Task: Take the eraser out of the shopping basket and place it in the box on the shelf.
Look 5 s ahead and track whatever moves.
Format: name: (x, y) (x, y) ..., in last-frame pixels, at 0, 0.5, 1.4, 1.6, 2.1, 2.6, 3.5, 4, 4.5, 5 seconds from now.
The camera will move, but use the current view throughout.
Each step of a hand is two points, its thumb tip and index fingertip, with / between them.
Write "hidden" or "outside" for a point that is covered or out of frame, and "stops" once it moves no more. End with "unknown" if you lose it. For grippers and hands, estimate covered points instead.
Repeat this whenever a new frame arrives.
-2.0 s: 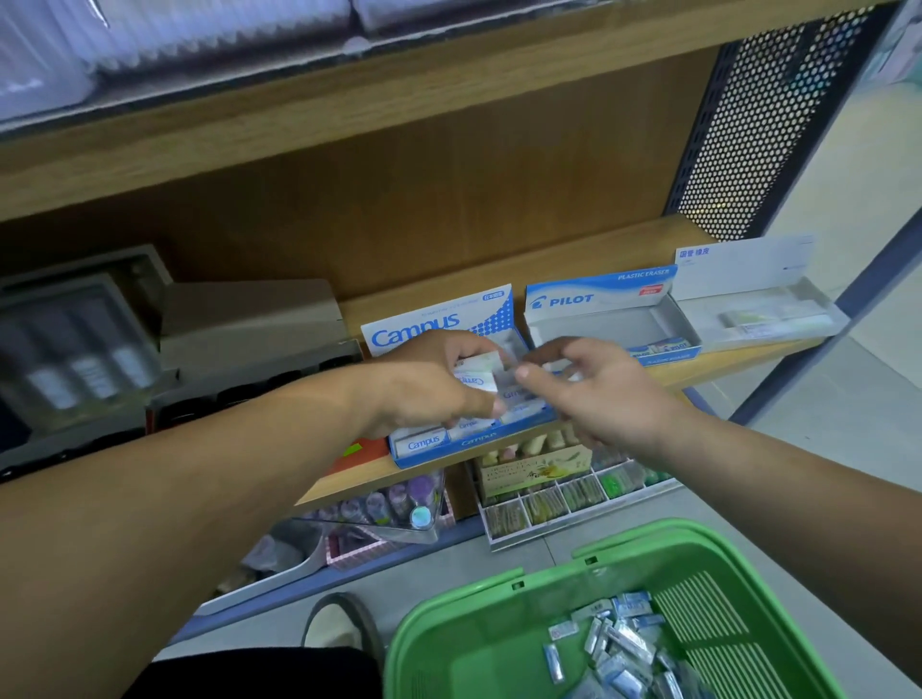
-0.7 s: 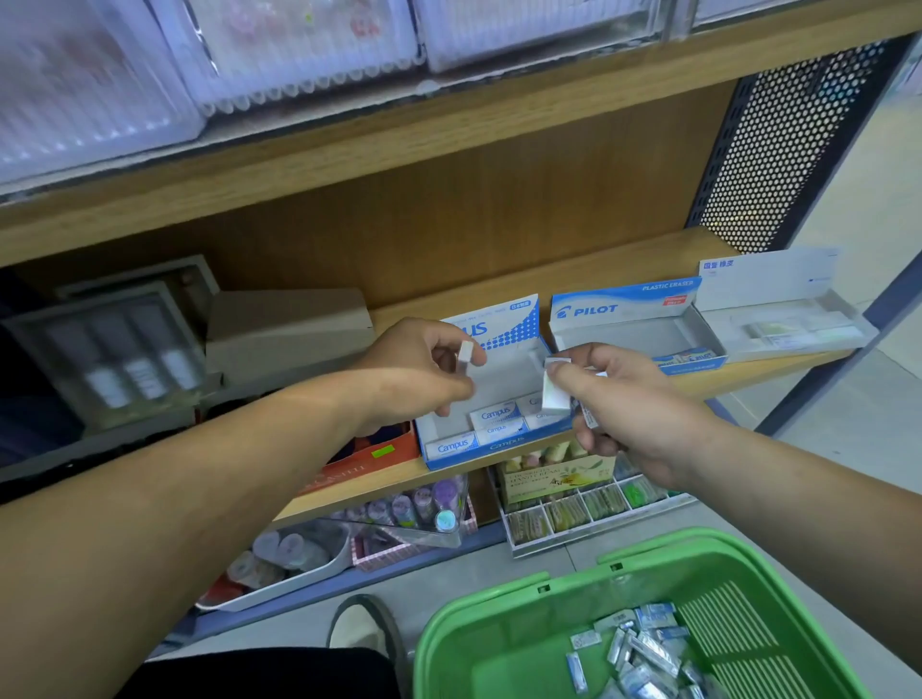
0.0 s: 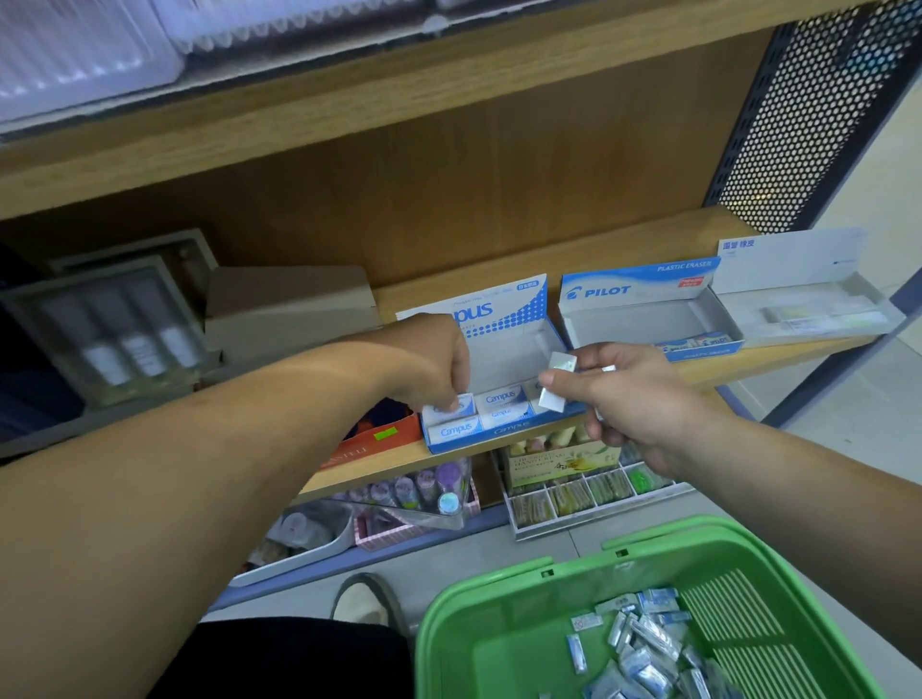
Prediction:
small Pilot eraser: hidden (483, 376) (641, 326) (676, 315) (658, 307) (674, 343) (668, 349) stops
white wrapped eraser: (556, 382) (558, 384) (721, 316) (718, 311) (708, 312) (725, 319) (760, 305) (757, 303) (756, 318) hidden
small Pilot eraser: hidden hidden hidden hidden hidden hidden (854, 314) (874, 321) (865, 316) (829, 305)
white wrapped eraser: hidden hidden hidden hidden hidden hidden (861, 356) (894, 350) (902, 372) (892, 357)
left hand: (460, 404)/(465, 390) (484, 372)/(508, 358) (649, 330)/(607, 311) (669, 342)/(650, 316) (636, 333)/(646, 300) (651, 351)/(641, 341) (772, 300)/(750, 288) (750, 307)/(752, 297) (748, 311)/(748, 309) (837, 325)/(833, 305)
right hand: (541, 372)/(559, 369) (543, 376)/(556, 367) (709, 300)/(721, 293) (713, 299)/(715, 292) (702, 299)/(708, 291) (715, 309)/(726, 302) (818, 333)/(805, 306) (849, 336)/(855, 318) (850, 330)/(859, 321) (835, 310)/(827, 313)

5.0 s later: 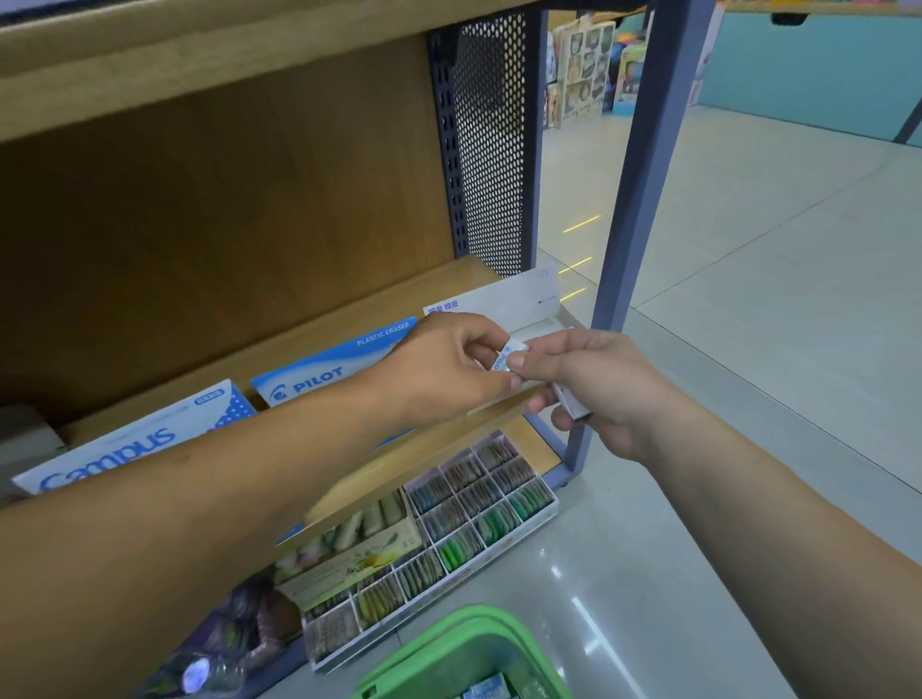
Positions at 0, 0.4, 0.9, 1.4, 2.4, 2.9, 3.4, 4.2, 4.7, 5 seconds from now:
small Pilot eraser: (509, 357) (405, 349) (330, 439) (322, 425) (349, 407) (322, 451) hidden hidden hidden hidden
white wrapped eraser: (571, 399) (506, 401) (407, 409) (396, 401) (411, 403) (392, 406) (402, 403) (510, 330) (534, 339) (516, 343)
left hand: (516, 378)/(513, 356) (428, 362)/(409, 350) (331, 431)/(312, 430) (313, 421)/(314, 417) (350, 422)/(340, 405) (310, 459)/(306, 452) (392, 410)/(399, 372) (509, 328)/(501, 318) (528, 327)/(536, 317) (505, 343)/(504, 326)
right hand: (508, 364)/(519, 363) (488, 404)/(466, 365) (399, 415)/(406, 396) (389, 408)/(393, 394) (400, 400)/(407, 392) (389, 411)/(391, 397) (423, 410)/(412, 386) (571, 351)/(591, 335) (575, 346)/(603, 352) (563, 372)/(596, 368)

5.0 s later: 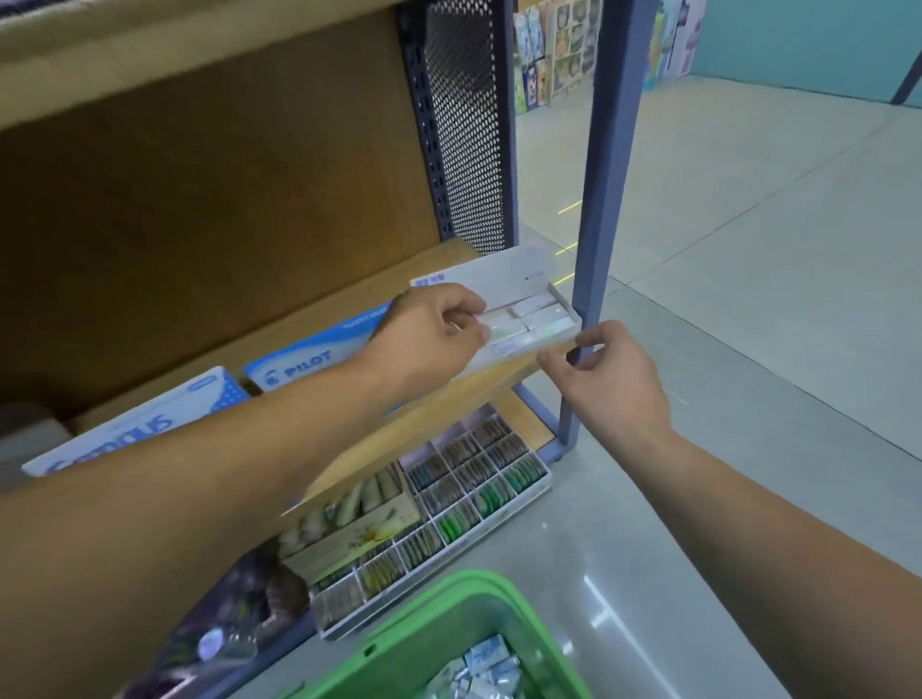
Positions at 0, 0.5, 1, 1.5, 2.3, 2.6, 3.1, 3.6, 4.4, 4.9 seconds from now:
blue and white Campus eraser: hidden hidden hidden hidden outside outside outside outside (203, 498) (233, 487)
blue and white Campus eraser: hidden hidden hidden hidden hidden hidden hidden outside (272, 569) (287, 526)
pale green wrapped eraser: hidden hidden hidden hidden hidden outside outside (307, 688) (329, 549) (356, 487)
pale pink wrapped eraser: hidden hidden hidden hidden hidden hidden hidden outside (363, 616) (366, 580)
left hand: (484, 320)/(484, 303) outside outside/(441, 690) outside outside outside outside (271, 675)/outside (250, 487)/(261, 527) (249, 458)/(303, 475)
right hand: (543, 346)/(576, 341) outside outside outside outside outside outside (304, 693)/outside (267, 530)/(284, 536) (274, 528)/(299, 512)

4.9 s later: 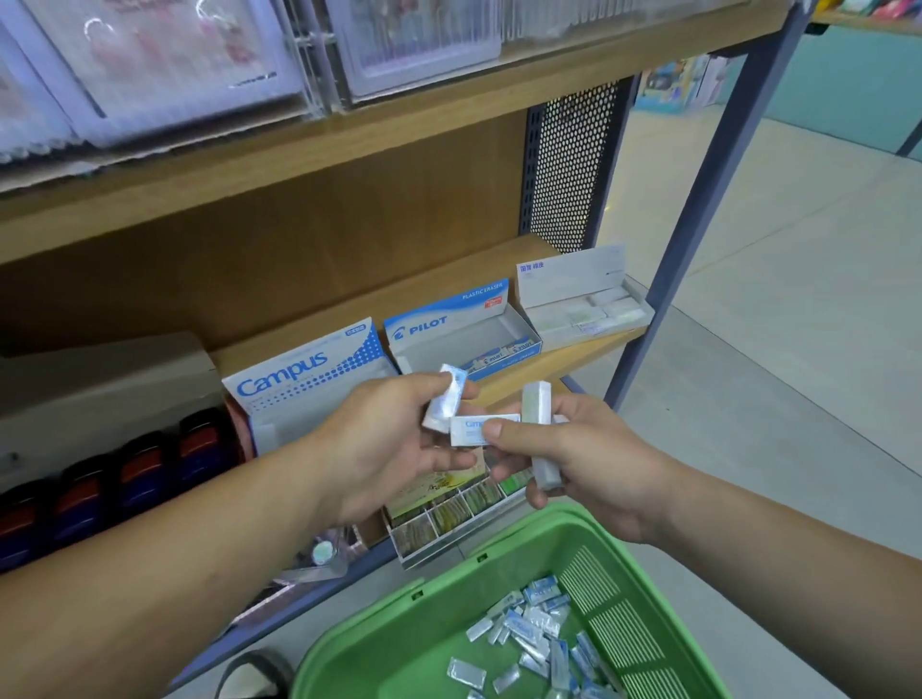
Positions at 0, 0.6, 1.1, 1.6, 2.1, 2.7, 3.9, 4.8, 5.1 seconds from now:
blue and white Campus eraser: (445, 398) (309, 408) (297, 443) (372, 399) (372, 404) (372, 412) hidden hidden hidden
blue and white Campus eraser: (483, 429) (410, 458) (370, 462) (387, 441) (402, 432) (339, 423) hidden hidden hidden
pale green wrapped eraser: (537, 405) (461, 425) (420, 430) (438, 411) (449, 403) (425, 423) (480, 410) (564, 292) (580, 298)
pale pink wrapped eraser: (546, 468) hidden hidden hidden hidden hidden (529, 405) hidden hidden
blue and white Campus eraser: hidden hidden hidden hidden hidden hidden (543, 390) (649, 337) (672, 325)
left hand: (450, 380)/(479, 399) (304, 414)/(310, 395) (287, 444)/(289, 436) (363, 400)/(364, 391) (393, 384)/(405, 391) (334, 425)/(335, 412) (471, 385)/(462, 396) (560, 294)/(559, 279) (567, 296)/(571, 299)
right hand: (485, 426)/(481, 424) (418, 442)/(427, 447) (380, 447)/(387, 452) (400, 424)/(407, 428) (409, 419)/(414, 418) (390, 441)/(412, 421) (486, 431)/(497, 389) (619, 309)/(626, 312) (639, 307)/(659, 312)

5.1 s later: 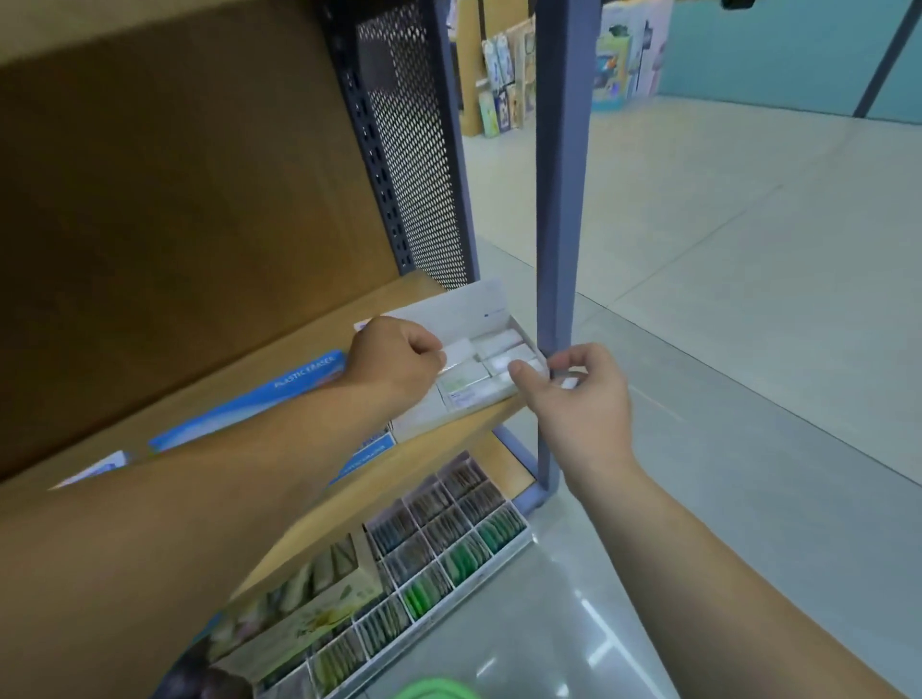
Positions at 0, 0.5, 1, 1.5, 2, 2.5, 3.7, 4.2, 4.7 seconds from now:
pale pink wrapped eraser: hidden hidden (524, 382) (436, 389) (412, 376) (411, 392) (408, 373) (403, 388) (408, 382)
blue and white Campus eraser: (569, 382) (563, 381) (553, 371) (520, 364) (495, 372) (521, 377) (479, 382) (472, 380) (461, 380)
left hand: (439, 353)/(443, 356) (440, 355)/(447, 343) (444, 362)/(480, 324) (416, 379)/(410, 371) (407, 381)/(394, 382) (402, 396)/(393, 396) (404, 365)/(420, 328) (402, 386)/(390, 371) (403, 386)/(391, 387)
right hand: (520, 362)/(551, 365) (515, 374)/(551, 366) (513, 397)/(519, 352) (474, 399)/(480, 386) (487, 387)/(473, 376) (504, 372)/(500, 390) (471, 392)/(465, 390) (460, 392)/(474, 378) (451, 396)/(465, 384)

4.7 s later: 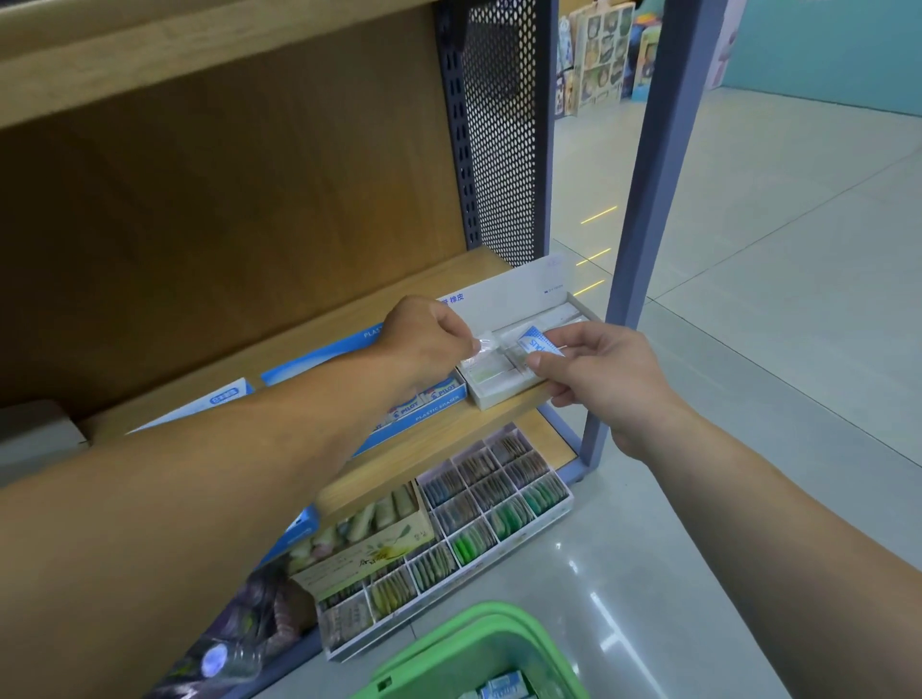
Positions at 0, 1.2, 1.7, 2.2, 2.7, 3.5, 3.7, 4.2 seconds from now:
blue and white Campus eraser: (539, 343) (209, 466) (135, 530) (142, 550) (146, 557) stops
white eraser display box: (516, 330) (540, 327) stops
blue Campus display box: hidden (144, 531) (155, 509) (185, 502) (195, 502) (206, 479) stops
left hand: (478, 348)/(466, 348) (212, 489)/(196, 471) (114, 527)/(130, 515) (136, 540)/(137, 536) (63, 519)/(81, 509) outside outside outside
right hand: (529, 357)/(540, 348) (237, 449)/(247, 432) (136, 595)/(146, 504) (199, 616)/(205, 511) (182, 609)/(196, 499) outside outside outside

